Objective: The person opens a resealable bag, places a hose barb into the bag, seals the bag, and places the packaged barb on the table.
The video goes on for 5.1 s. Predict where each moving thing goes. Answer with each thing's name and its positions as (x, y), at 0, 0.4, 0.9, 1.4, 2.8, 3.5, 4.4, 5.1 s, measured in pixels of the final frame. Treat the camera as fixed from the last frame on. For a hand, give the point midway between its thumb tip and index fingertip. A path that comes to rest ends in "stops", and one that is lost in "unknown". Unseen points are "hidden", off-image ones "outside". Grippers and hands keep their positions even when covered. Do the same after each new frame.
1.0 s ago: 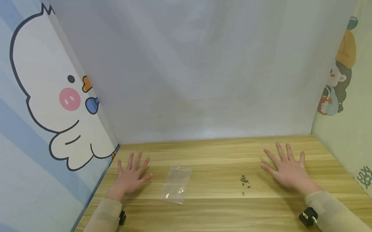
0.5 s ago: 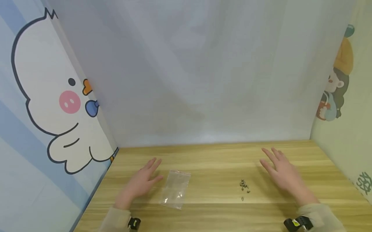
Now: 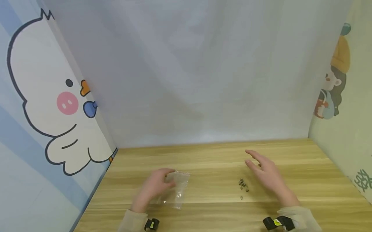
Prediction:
small clear resealable bag: (176, 190) (178, 189) (182, 186) (188, 185) (196, 186) stops
left hand: (174, 173) (175, 180) (179, 184) (185, 186) (191, 185) stops
right hand: (240, 153) (235, 160) (230, 164) (226, 167) (208, 179) (206, 181) (204, 184) (203, 186)

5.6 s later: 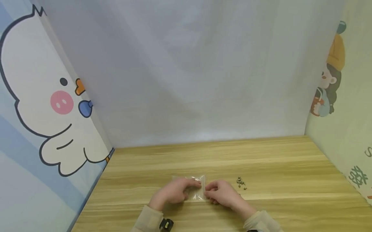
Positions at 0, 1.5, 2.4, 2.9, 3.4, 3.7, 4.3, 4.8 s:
left hand: (191, 186) (202, 180) stops

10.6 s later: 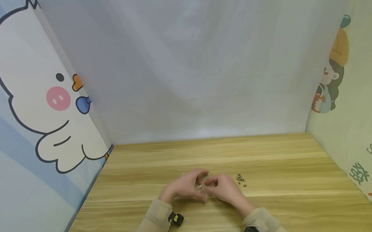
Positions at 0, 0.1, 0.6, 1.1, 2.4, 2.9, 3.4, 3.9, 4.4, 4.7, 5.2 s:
right hand: (200, 183) (200, 183) (200, 184) (201, 184) (199, 185) (199, 187) (198, 185) (199, 186) (208, 176) (220, 173) (234, 187)

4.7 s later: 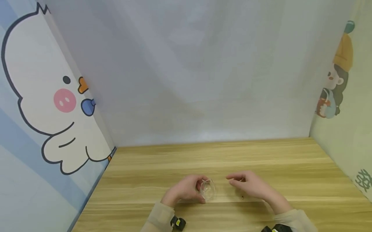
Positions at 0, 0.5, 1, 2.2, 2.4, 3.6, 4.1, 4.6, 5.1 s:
small metal hose barb: (243, 197) (243, 197) (243, 197) (242, 198) (242, 199) (234, 198) (222, 191) (216, 189) (211, 187)
right hand: (223, 177) (237, 191) (239, 195) (238, 195) (238, 195) (230, 193) (218, 188) (214, 186) (208, 183)

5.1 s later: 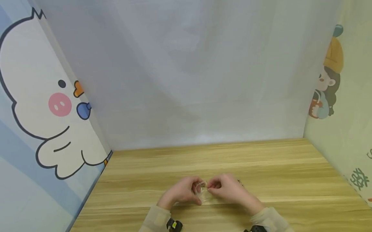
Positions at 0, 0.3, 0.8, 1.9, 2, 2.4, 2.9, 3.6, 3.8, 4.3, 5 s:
right hand: (205, 185) (204, 186) (204, 185) (232, 180) (234, 183) (238, 188) (239, 189) (239, 189) (239, 190) (239, 189) (235, 189)

